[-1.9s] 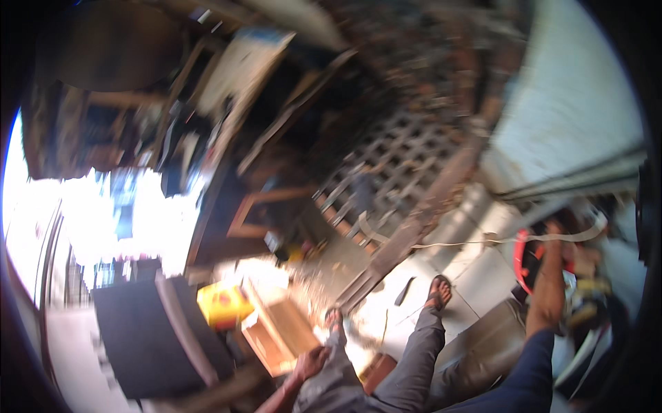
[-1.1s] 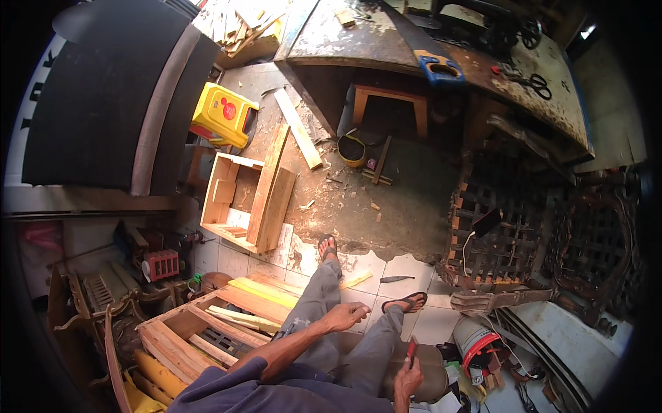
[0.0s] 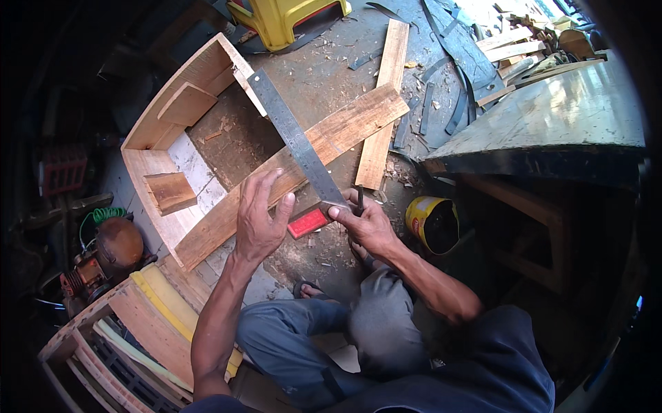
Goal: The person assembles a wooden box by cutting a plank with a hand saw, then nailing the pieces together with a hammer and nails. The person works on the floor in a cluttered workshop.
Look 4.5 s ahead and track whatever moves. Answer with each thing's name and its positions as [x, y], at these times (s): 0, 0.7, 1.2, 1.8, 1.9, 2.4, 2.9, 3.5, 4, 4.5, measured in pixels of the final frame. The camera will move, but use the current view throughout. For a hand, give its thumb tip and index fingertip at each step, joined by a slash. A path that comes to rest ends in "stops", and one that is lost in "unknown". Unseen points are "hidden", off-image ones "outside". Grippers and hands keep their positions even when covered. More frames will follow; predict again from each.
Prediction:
try square with red handle: [300, 153] [299, 138] [293, 135] [294, 133] [294, 132] [296, 134] [295, 134] [295, 134] [295, 134] [435, 114]
dark pencil: [360, 199] [345, 169] [341, 165] [343, 166] [345, 166] [360, 145] [341, 143] [346, 142] [351, 165] hidden
left hand: [291, 196]/[279, 172] [318, 209]/[300, 144] [312, 198]/[306, 144] [313, 202]/[307, 145] [313, 201]/[309, 146] [311, 198]/[312, 148] [312, 196]/[311, 148] [313, 197]/[310, 149] [316, 200]/[311, 147] [294, 147]/[278, 139]
right hand: [331, 212]/[330, 207] [320, 180]/[316, 177] [313, 174]/[318, 169] [316, 175]/[321, 169] [317, 176]/[322, 169] [343, 129]/[342, 141] [317, 135]/[331, 141] [322, 131]/[336, 141] [331, 163]/[347, 168] [431, 150]/[425, 154]

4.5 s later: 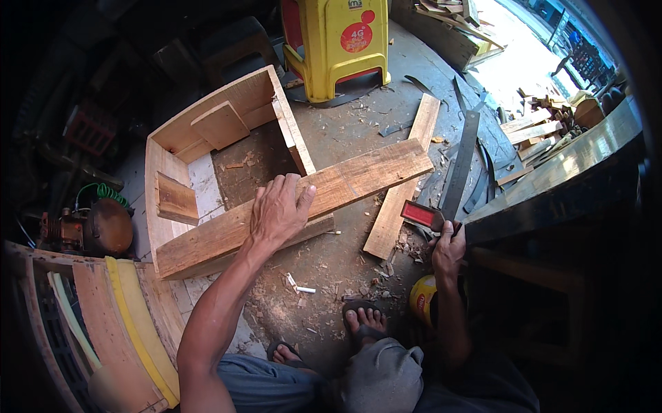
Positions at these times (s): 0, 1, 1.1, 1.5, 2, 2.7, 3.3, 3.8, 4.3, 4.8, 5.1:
try square with red handle: [456, 181] [423, 221] stops
wide wooden plank: [295, 204] [315, 193] [321, 196] [307, 192] [284, 201] [291, 208] stops
hand saw with blue handle: hidden hidden hidden hidden hidden [386, 290] [375, 285] [379, 302] [387, 320] [383, 323] [352, 231]
left hand: [310, 188]/[295, 180] [302, 186]/[284, 188] [311, 187]/[292, 190] [319, 178]/[299, 181] [319, 179]/[301, 182] [327, 171]/[311, 187] [324, 176]/[307, 190] [321, 176]/[306, 190] [314, 174]/[309, 189] stops
right hand: [449, 219]/[442, 224] [432, 352]/[432, 346] [464, 356]/[469, 344] unknown

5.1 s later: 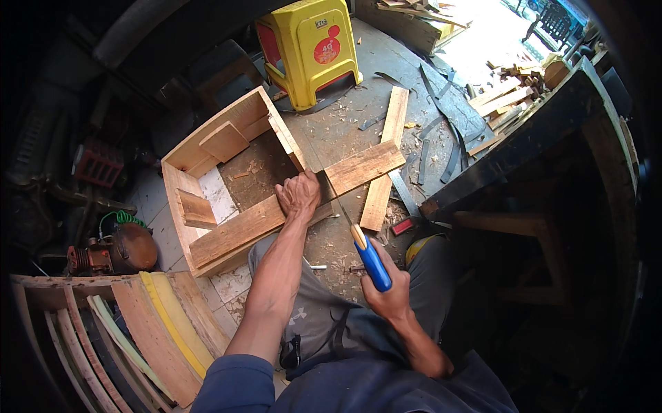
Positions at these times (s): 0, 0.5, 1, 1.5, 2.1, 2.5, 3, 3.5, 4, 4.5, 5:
hand saw with blue handle: [343, 209] [363, 248] [372, 263] [377, 274] [354, 217] [370, 258] [356, 225] [342, 192] [329, 169] [330, 178] [342, 202]
right hand: [366, 275]/[374, 239] [386, 314]/[392, 281] [399, 330]/[405, 296] [411, 350]/[414, 316] [382, 281]/[386, 246] [398, 328]/[403, 294] [381, 291]/[387, 258] [364, 255]/[371, 222] [358, 233]/[364, 203] [358, 241]/[363, 211] [366, 261]/[372, 228]

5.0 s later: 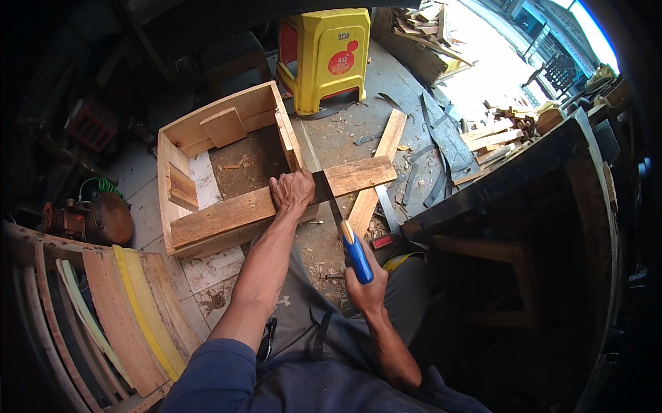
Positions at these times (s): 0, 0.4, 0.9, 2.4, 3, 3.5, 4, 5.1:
hand saw with blue handle: [335, 206] [332, 172] [335, 181] [354, 269] [355, 257] [349, 229] [343, 201] [337, 208]
right hand: [350, 267]/[361, 236] [347, 224]/[352, 197] [355, 235]/[359, 207] [373, 339]/[379, 305] [369, 322]/[377, 289] [364, 288]/[371, 256] [359, 249]/[366, 220] [364, 270]/[368, 242]

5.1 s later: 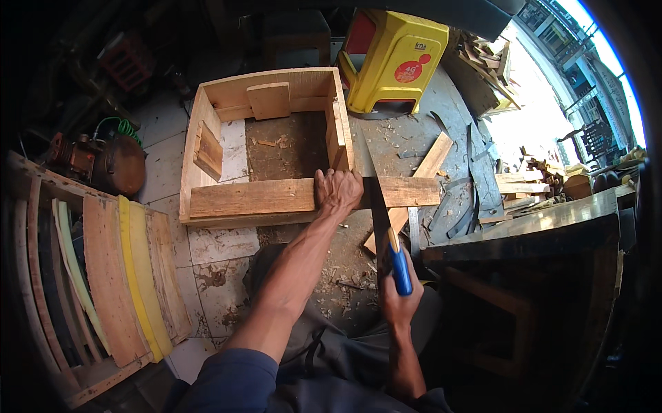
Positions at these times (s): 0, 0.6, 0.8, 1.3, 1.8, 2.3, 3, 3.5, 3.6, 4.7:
hand saw with blue handle: [381, 217] [390, 272] [389, 183] [385, 181] [382, 185] [376, 203] [385, 232] [384, 198] [379, 183] [387, 278]
right hand: [391, 285]/[402, 259] [396, 355]/[413, 329] [405, 242]/[410, 217] [401, 235]/[406, 212] [393, 235]/[401, 210] [383, 264]/[396, 234] [389, 297]/[403, 267] [389, 256]/[403, 229] [387, 249]/[400, 222] [388, 345]/[406, 314]

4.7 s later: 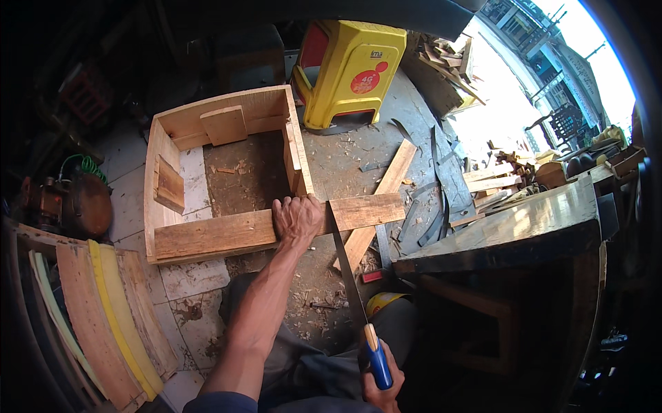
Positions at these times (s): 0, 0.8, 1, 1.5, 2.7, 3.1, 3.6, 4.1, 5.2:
wide wooden plank: [277, 227] [275, 224] [279, 225] [279, 223] [277, 223] [243, 226] [243, 222] [128, 184] [212, 247]
hand saw with blue handle: [357, 305] [345, 263] [357, 292] [354, 264] [360, 310] [338, 197] [377, 212] stops
left hand: [311, 197]/[305, 210] [307, 195]/[302, 209] [311, 195]/[305, 208] [310, 192]/[305, 206] [308, 194]/[301, 209] [309, 193]/[303, 207] [317, 186]/[309, 202] [85, 138]/[118, 134] [216, 236]/[180, 230]
right hand: [367, 369]/[381, 338] [357, 320]/[368, 289] [371, 355]/[380, 323] [368, 322]/[377, 292] [371, 376]/[383, 345] [350, 241]/[359, 213] [340, 246]/[347, 232] [317, 202]/[322, 193] [239, 240]/[223, 218]

